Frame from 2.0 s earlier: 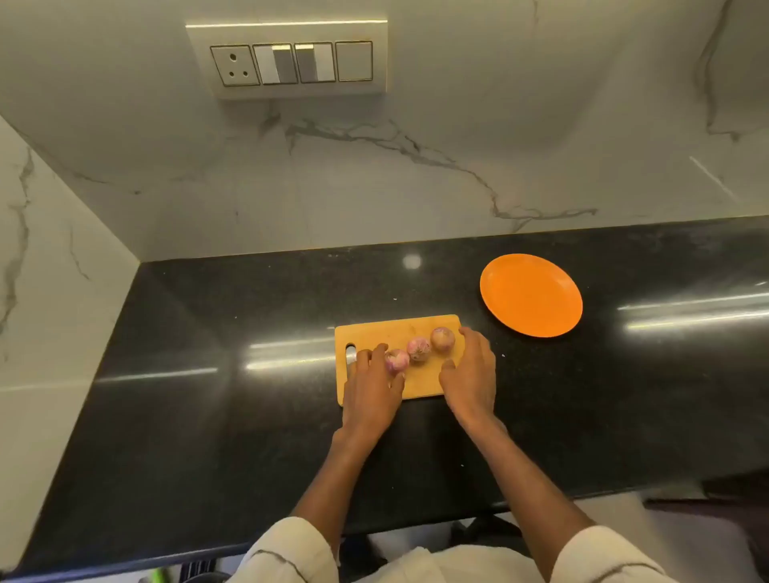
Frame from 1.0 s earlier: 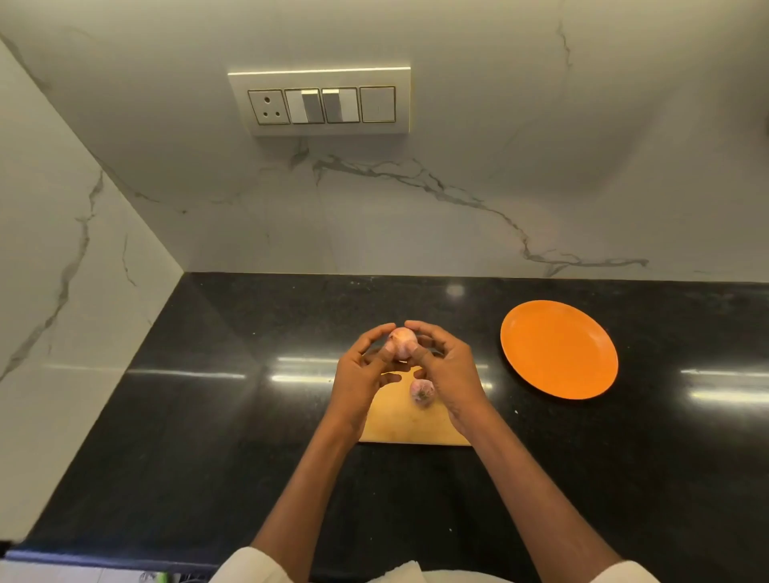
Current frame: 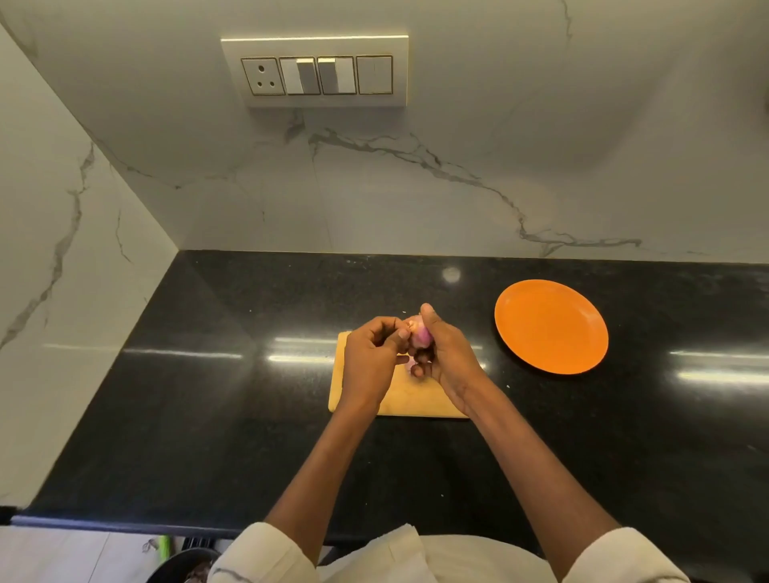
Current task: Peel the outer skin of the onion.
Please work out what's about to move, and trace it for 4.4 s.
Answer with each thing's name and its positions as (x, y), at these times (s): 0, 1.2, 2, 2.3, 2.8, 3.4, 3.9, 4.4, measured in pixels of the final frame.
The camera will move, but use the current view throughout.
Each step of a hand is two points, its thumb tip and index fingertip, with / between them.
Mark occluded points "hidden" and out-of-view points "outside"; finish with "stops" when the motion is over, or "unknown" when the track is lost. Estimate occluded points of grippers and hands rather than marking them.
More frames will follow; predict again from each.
small pink onion: (418, 332) (423, 326) (428, 325) (429, 326) (435, 335) (432, 314) (422, 312) (415, 317)
left hand: (401, 331)/(408, 333) (403, 328)/(418, 334) (404, 314)/(408, 311) (412, 327)/(416, 316) (416, 329)/(428, 321) (414, 313)/(412, 312) (395, 309)/(394, 309) (396, 313)/(400, 313)
right hand: (423, 305)/(403, 336) (432, 298)/(409, 336) (444, 291)/(411, 332) (438, 289)/(411, 334) (444, 282)/(435, 343) (440, 287)/(419, 302) (422, 307)/(419, 298) (422, 307)/(416, 299)

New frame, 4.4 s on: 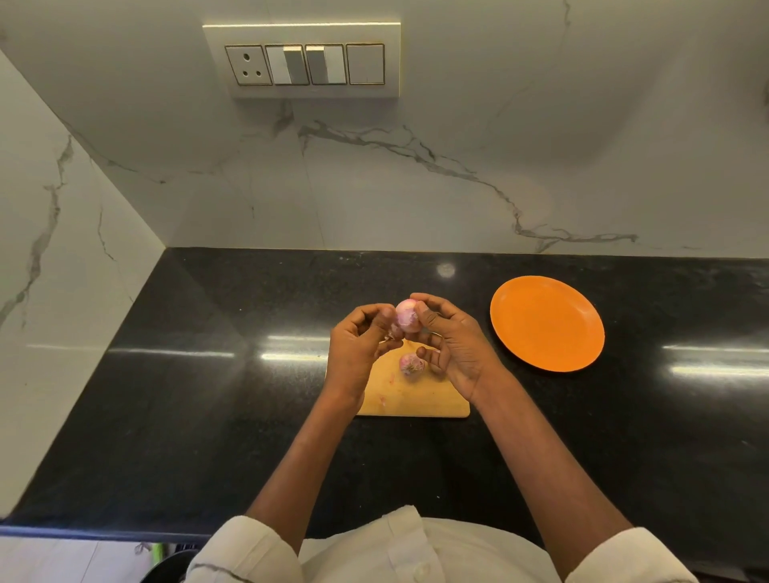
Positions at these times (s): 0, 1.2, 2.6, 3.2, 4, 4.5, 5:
small pink onion: (410, 316) (416, 333) (410, 331) (415, 320) (411, 323) (411, 322) (420, 323)
left hand: (390, 313)/(394, 312) (405, 339)/(402, 331) (397, 336)/(397, 330) (388, 315)/(394, 309) (405, 329)/(405, 317) (409, 325)/(402, 316) (414, 327)/(413, 310)
right hand: (416, 307)/(410, 298) (415, 323)/(413, 315) (416, 329)/(410, 317) (425, 317)/(413, 305) (418, 322)/(410, 304) (420, 324)/(411, 304) (426, 315)/(423, 306)

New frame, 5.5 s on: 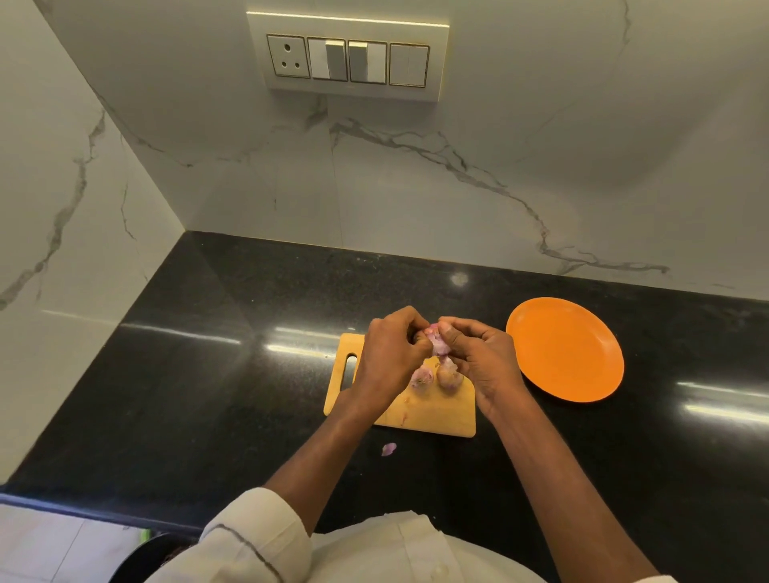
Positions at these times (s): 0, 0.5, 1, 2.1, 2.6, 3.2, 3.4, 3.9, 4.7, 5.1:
left hand: (429, 334)/(428, 330) (428, 332)/(422, 331) (432, 336)/(426, 322) (428, 328)/(428, 315) (420, 329)/(423, 327) (415, 355)/(415, 354) (412, 357)/(406, 353) (431, 344)/(430, 330) (417, 339)/(416, 328) (424, 339)/(423, 334)
right hand: (442, 332)/(441, 322) (444, 337)/(442, 321) (445, 331)/(442, 316) (442, 330)/(440, 311) (441, 332)/(436, 316) (448, 336)/(441, 325) (450, 346)/(441, 332) (434, 345)/(439, 327) (437, 339)/(440, 323) (440, 339)/(445, 323)

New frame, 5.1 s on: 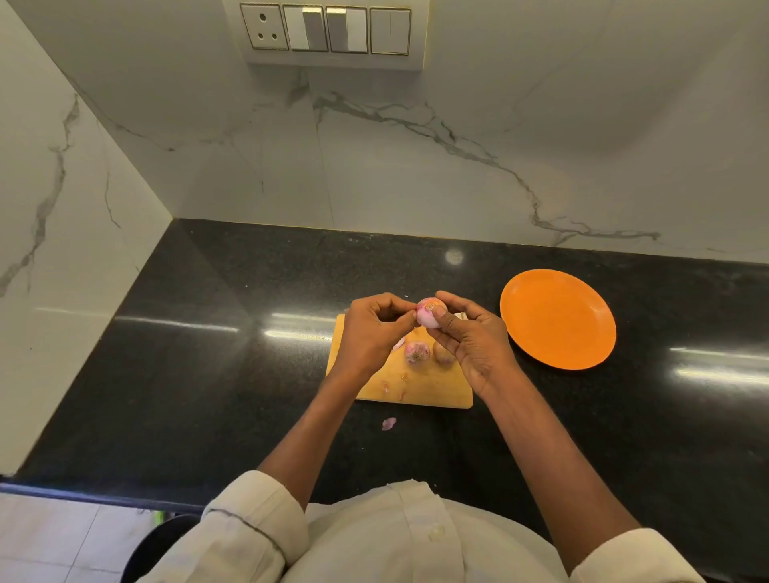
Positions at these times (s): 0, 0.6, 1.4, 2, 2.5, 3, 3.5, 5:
small pink onion: (431, 313) (432, 307) (433, 310) (429, 315) (433, 314) (405, 338) (389, 338) (420, 309)
left hand: (418, 314)/(417, 310) (416, 308)/(416, 305) (417, 312)/(415, 296) (423, 319)/(419, 315) (416, 319)/(416, 309) (394, 332)/(390, 332) (369, 337)/(368, 334) (409, 306)/(402, 309)
right hand: (434, 313)/(438, 298) (435, 308)/(438, 294) (431, 314)/(435, 293) (424, 319)/(428, 297) (438, 318)/(437, 297) (409, 331)/(405, 318) (396, 347)/(394, 323) (423, 305)/(427, 294)

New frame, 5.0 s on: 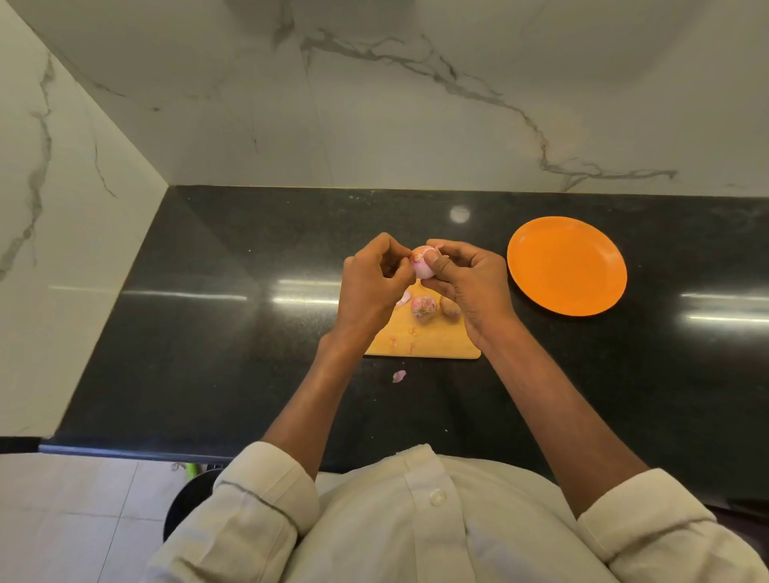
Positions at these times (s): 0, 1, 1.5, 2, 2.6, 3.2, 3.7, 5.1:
left hand: (413, 258)/(406, 262) (416, 263)/(411, 262) (409, 256)/(398, 242) (396, 267)/(392, 259) (413, 274)/(410, 261) (428, 273)/(420, 266) (419, 273)/(416, 266) (423, 257)/(420, 253)
right hand: (428, 256)/(431, 244) (434, 259)/(433, 241) (437, 260)/(432, 240) (434, 272)/(424, 258) (431, 274)/(432, 256) (434, 266)/(430, 253) (432, 269)/(430, 254) (432, 258)/(429, 246)

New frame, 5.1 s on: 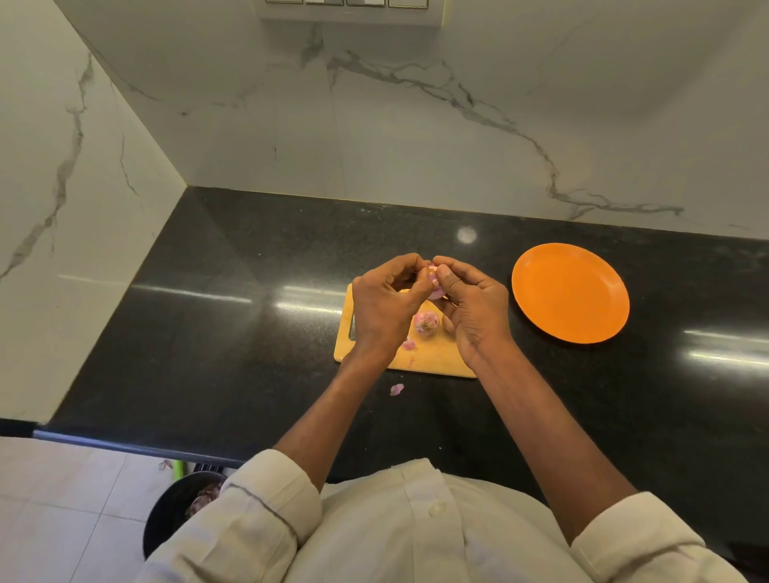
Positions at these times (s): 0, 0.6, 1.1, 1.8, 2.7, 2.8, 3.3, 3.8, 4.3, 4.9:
left hand: (429, 272)/(427, 269) (432, 285)/(431, 272) (419, 262)/(417, 263) (420, 295)/(415, 277) (394, 290)/(393, 286) (390, 294)/(390, 288) (402, 291)/(403, 289) (420, 288)/(415, 280) (414, 277)/(414, 275) (424, 271)/(414, 269)
right hand: (439, 274)/(436, 263) (443, 278)/(442, 268) (443, 274)/(443, 260) (435, 281)/(430, 272) (438, 281)/(433, 269) (434, 280)/(429, 270) (435, 290)/(427, 279) (427, 283)/(424, 268) (431, 280)/(430, 265) (434, 275)/(432, 259)

